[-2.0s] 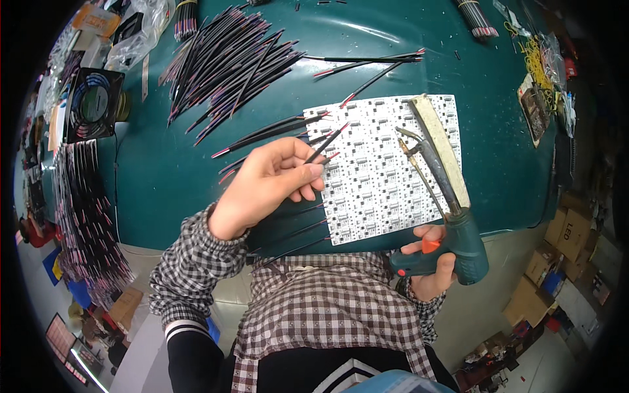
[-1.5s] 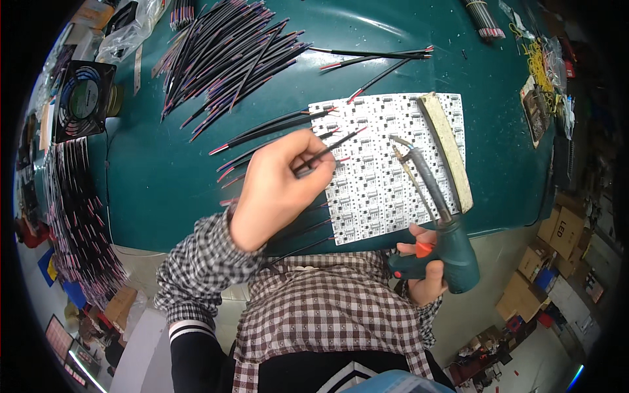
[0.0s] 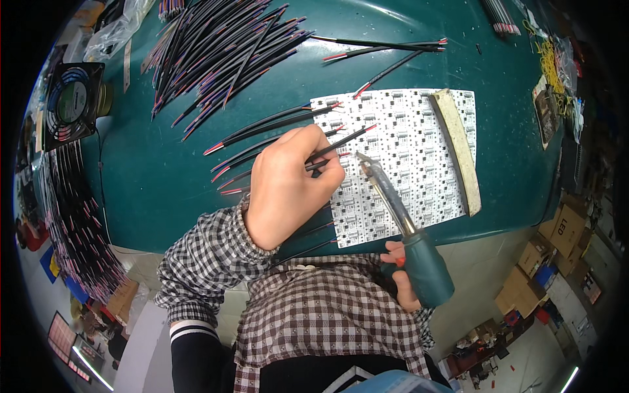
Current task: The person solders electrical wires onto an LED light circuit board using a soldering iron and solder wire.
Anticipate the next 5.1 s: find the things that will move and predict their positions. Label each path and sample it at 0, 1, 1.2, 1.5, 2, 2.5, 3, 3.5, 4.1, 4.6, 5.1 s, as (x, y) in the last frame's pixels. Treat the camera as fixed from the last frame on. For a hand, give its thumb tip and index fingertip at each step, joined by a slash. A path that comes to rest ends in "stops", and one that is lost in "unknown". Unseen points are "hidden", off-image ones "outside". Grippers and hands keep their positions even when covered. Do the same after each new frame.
right hand: (375, 276)/(399, 238) (380, 275)/(405, 234) (381, 274)/(405, 234) (380, 275)/(404, 235) (385, 275)/(409, 234) (381, 271)/(405, 231) (376, 272)/(402, 233) (381, 272)/(404, 234) (380, 270)/(401, 236) (384, 272)/(409, 230) (380, 272)/(405, 230)

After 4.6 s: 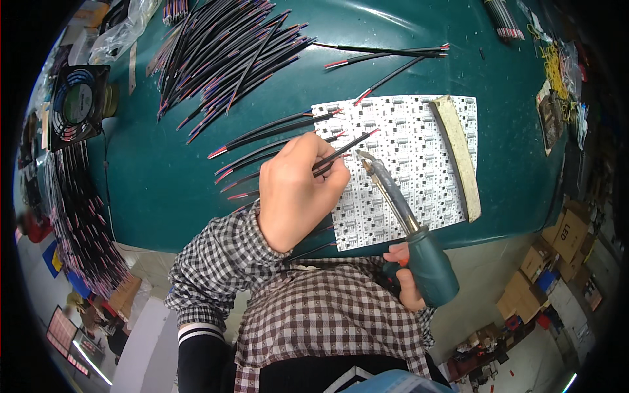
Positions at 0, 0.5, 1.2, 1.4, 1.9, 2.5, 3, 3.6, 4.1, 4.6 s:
green soldering gun: (428, 255) (423, 254) (424, 256) (430, 258) (440, 261) (433, 262) (427, 266) (418, 263) stops
black wire with red tips: (320, 171) (323, 171) (325, 169) (324, 168) (272, 165) stops
black wire with red tips: (324, 161) (326, 162) (327, 160) (325, 159) (317, 174) (320, 174) (321, 177) (322, 178) stops
left hand: (339, 164)/(325, 160) (339, 162)/(326, 161) (335, 158)/(323, 161) (338, 159)/(325, 157) (328, 184)/(338, 170) (331, 175)/(328, 173) (339, 175)/(328, 170) stops
right hand: (383, 274)/(410, 233) (380, 274)/(405, 233) (376, 273)/(402, 234) (385, 276)/(412, 234) (416, 275)/(413, 246) (395, 280)/(414, 240) (388, 283)/(406, 250) (376, 279)/(403, 242) stops

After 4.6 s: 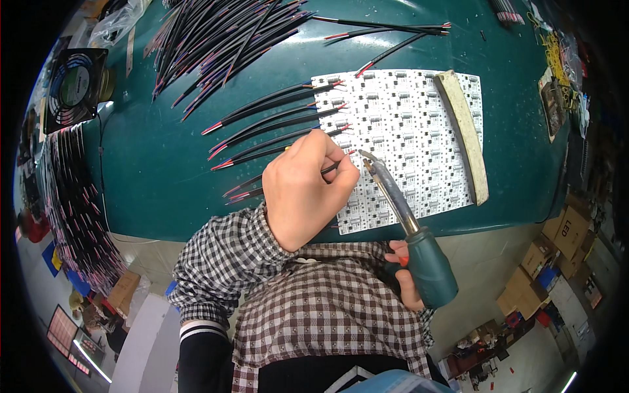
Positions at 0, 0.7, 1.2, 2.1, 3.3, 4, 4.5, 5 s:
green soldering gun: (428, 255) (430, 257) (429, 254) (449, 258) (473, 259) (424, 267) (418, 261) (422, 263)
black wire with red tips: (327, 169) (328, 168) (330, 169) (331, 166) hidden (283, 167) stops
black wire with red tips: (391, 50) (391, 50) (391, 50) (391, 50) (352, 131) (325, 181) stops
black wire with red tips: (383, 29) (383, 29) (383, 29) (383, 29) (362, 134) (327, 165) stops
black wire with red tips: (374, 25) (374, 25) (374, 25) (374, 25) (361, 137) hidden hidden hidden
left hand: (340, 160)/(330, 162) (341, 159)/(331, 161) (345, 159)/(333, 162) (342, 163)/(329, 161) (373, 127)/(368, 119) (337, 175)/(324, 175) stops
right hand: (385, 275)/(410, 234) (387, 273)/(408, 235) (384, 273)/(409, 232) (411, 282)/(427, 236) (455, 276)/(455, 233) (385, 282)/(409, 244) (378, 276)/(403, 240) (385, 279)/(407, 240)

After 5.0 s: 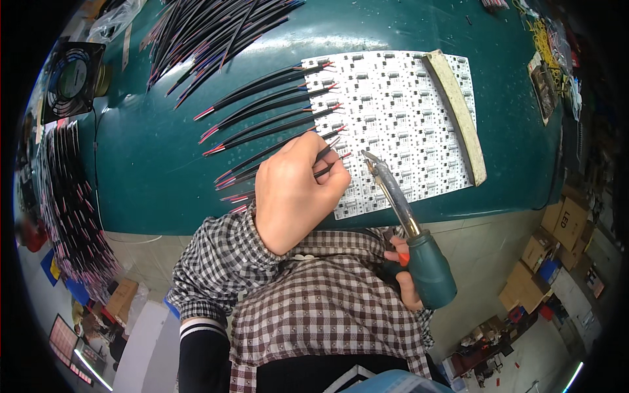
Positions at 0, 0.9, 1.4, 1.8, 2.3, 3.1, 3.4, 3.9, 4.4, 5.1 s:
green soldering gun: (427, 257) (423, 254) (430, 256) (428, 255) (422, 254) (442, 258) (435, 259) (430, 259) (424, 262) (417, 257)
black wire with red tips: (321, 172) (322, 173) (323, 174) (325, 175) (325, 174) (293, 168) (277, 165) stops
black wire with red tips: (322, 154) (324, 156) (325, 157) (328, 164) (328, 161) (317, 174) (312, 179) (312, 178) (319, 178) (321, 178)
right hand: (387, 276)/(408, 234) (378, 274)/(402, 236) (386, 278)/(403, 239) (384, 277)/(411, 233) (378, 273)/(402, 235) (399, 282)/(427, 232) (395, 281)/(422, 231) (391, 283)/(420, 236) (382, 283)/(407, 240) (377, 274)/(401, 237)

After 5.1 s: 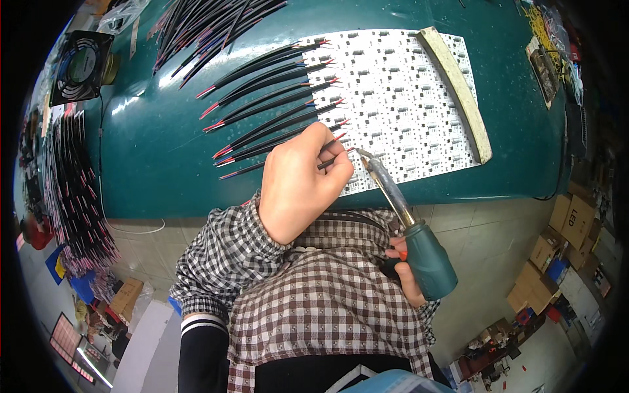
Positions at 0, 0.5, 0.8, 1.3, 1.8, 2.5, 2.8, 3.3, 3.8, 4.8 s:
green soldering gun: (426, 250) (432, 253) (430, 250) (427, 249) (434, 250) (432, 247) (430, 246) (432, 249) (448, 253) (430, 251)
black wire with red tips: (324, 165) (326, 165) (328, 166) (328, 166) (330, 165) (334, 164) (334, 164) (334, 163) (310, 165) (256, 171)
black wire with red tips: (327, 145) (329, 145) (330, 150) (331, 150) (333, 151) (336, 153) (337, 153) (337, 151) (332, 156) (322, 165)
right hand: (384, 268)/(409, 229) (391, 272)/(415, 230) (389, 271)/(416, 228) (385, 267)/(412, 227) (389, 273)/(414, 231) (389, 269)/(416, 224) (387, 267)/(413, 224) (389, 270)/(417, 226) (421, 270)/(421, 236) (390, 269)/(413, 231)

